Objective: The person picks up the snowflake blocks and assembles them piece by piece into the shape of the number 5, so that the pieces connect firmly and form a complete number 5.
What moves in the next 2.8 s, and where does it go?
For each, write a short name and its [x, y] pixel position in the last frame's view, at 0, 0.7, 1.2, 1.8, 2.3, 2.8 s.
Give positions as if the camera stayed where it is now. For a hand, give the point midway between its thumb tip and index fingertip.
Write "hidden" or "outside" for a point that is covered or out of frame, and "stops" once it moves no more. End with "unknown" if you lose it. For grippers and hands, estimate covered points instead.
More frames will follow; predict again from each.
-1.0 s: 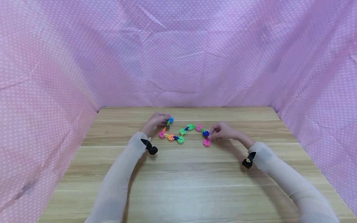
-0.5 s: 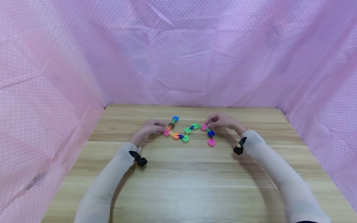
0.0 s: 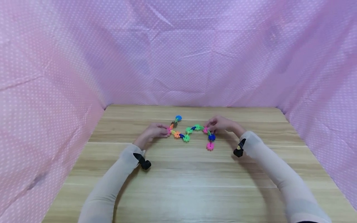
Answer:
left hand: [167, 132] [179, 121] stops
right hand: [206, 130] [210, 145] [208, 145] [203, 148] [200, 150] [199, 150]

